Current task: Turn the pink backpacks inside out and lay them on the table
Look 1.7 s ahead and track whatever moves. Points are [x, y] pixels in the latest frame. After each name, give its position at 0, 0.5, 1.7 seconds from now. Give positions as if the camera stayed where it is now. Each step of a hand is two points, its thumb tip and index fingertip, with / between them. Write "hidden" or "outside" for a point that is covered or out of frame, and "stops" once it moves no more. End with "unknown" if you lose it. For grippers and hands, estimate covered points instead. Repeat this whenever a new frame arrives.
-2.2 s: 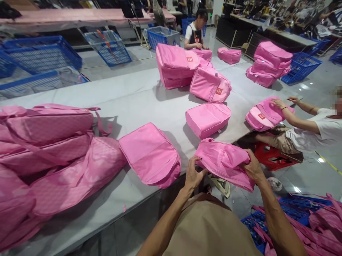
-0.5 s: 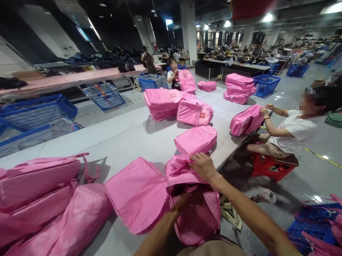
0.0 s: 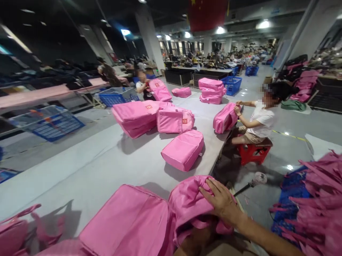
pink backpack: [197, 206] [229, 204] [250, 178]
right hand: [203, 203]/[200, 188] [256, 212]/[251, 194] [248, 159]/[255, 167]

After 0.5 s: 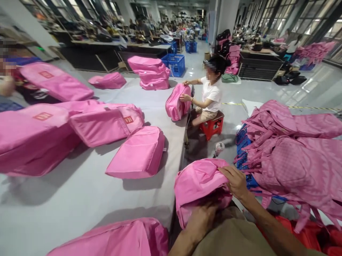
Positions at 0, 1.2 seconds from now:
pink backpack: [202, 186] [214, 153]
left hand: [215, 211]/[225, 202] [210, 138]/[215, 144]
right hand: [222, 182]/[216, 168] [208, 137]/[215, 141]

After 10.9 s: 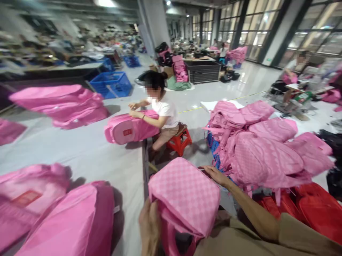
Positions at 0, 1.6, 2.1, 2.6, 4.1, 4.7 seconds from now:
pink backpack: [183, 199] hidden [288, 102] [272, 107] hidden hidden

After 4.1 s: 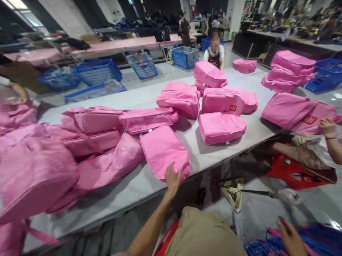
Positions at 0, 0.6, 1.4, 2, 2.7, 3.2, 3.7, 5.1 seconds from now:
pink backpack: [165, 152] [179, 159] [211, 155] [211, 155] [207, 169] [225, 163] [244, 194] [289, 184]
left hand: [183, 169]/[178, 163] [194, 169]/[194, 164] [207, 174]/[204, 161] [204, 160]/[201, 167] [194, 177]/[197, 170] unknown
right hand: [276, 220]/[273, 217] [216, 190]/[218, 184] [216, 148]/[221, 147] [217, 152]/[221, 150] [227, 160]/[222, 154] [230, 162]/[230, 149] [283, 216]/[282, 205] [307, 174]/[306, 188]

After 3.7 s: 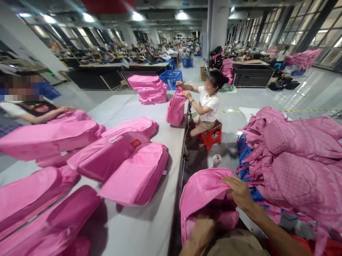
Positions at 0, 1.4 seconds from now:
pink backpack: [207, 203] [213, 157]
left hand: [216, 224]/[219, 218] [208, 145]/[207, 156]
right hand: [225, 186]/[219, 180] [212, 141]/[219, 147]

